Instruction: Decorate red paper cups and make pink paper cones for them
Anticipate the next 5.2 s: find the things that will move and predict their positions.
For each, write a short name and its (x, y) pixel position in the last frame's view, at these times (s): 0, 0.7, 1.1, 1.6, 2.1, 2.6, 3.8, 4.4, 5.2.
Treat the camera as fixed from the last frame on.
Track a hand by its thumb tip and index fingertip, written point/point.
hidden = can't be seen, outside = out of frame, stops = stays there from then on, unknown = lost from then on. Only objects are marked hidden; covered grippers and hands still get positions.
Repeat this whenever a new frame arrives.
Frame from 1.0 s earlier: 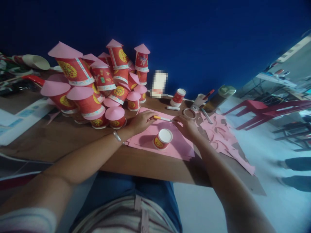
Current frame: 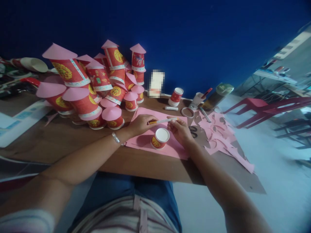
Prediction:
white marker with orange end: (164, 121) (183, 114) (179, 117) (177, 120) (176, 121) (175, 120) (170, 120) (170, 121) (171, 122)
orange marker cap: (152, 122) (157, 114) stops
left hand: (158, 124)/(158, 123) (160, 117)/(160, 116) (162, 116)/(164, 114) (159, 153)/(175, 137) (159, 144)/(170, 138) stops
right hand: (171, 120)/(168, 118) (189, 112)/(186, 113) (183, 114)/(183, 117) (174, 119)/(175, 122) (173, 120)/(174, 122) (173, 120)/(174, 122) (164, 121)/(166, 124) (154, 127)/(158, 126) (165, 125)/(167, 125)

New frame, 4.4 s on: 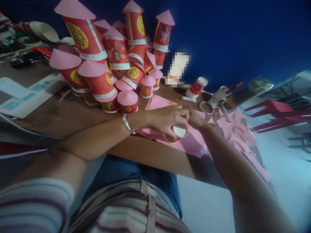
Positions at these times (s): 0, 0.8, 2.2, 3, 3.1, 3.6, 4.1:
white marker with orange end: (191, 114) (191, 116) (177, 157) (166, 156) (165, 153) (161, 142) (163, 149)
right hand: (172, 118)/(175, 118) (185, 118)/(185, 118) (175, 162)/(174, 158) (164, 161)/(163, 157) (163, 158)/(162, 154) (159, 146)/(159, 141) (164, 154)/(161, 149)

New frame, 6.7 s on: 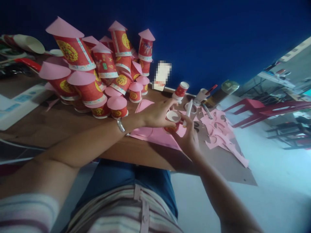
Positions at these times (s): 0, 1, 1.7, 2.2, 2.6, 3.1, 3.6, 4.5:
white marker with orange end: (189, 111) (198, 99) (197, 99) (197, 99) (197, 100) (197, 100) (202, 101) (174, 110)
red paper cup with gold emblem: (172, 120) (185, 105) (185, 107) (185, 106) stops
left hand: (175, 124)/(178, 106) (160, 106)/(162, 104) (157, 108)/(159, 105) (155, 108)/(158, 105) (154, 111)/(158, 106) (155, 113)/(158, 109) (152, 111)/(157, 107) (163, 109)/(164, 108)
right hand: (169, 129)/(180, 115) (182, 111)/(191, 100) (182, 112)/(190, 102) unknown

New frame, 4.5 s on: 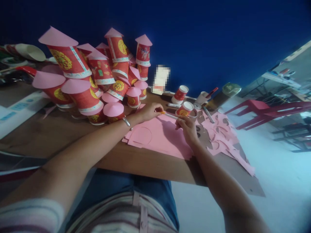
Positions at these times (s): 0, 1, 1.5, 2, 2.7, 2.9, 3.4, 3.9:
white marker with orange end: (173, 116) (174, 118) (167, 112) (166, 110) (168, 113) stops
pink paper sheet: (161, 135) (161, 135) (161, 135) (161, 135) (161, 135) (161, 135) (161, 129) (160, 130)
left hand: (163, 114)/(163, 113) (155, 117)/(154, 112) (155, 117)/(154, 111) (154, 116)/(153, 111) (144, 143)/(147, 136) (144, 144)/(146, 142) (156, 139)/(151, 141) (164, 132)/(163, 139)
right hand: (178, 118)/(176, 119) (177, 120)/(176, 119) (172, 113)/(170, 112) (167, 117)/(166, 114) (171, 153)/(169, 145) (174, 153)/(169, 147) (177, 149)/(172, 144) (175, 154)/(172, 151)

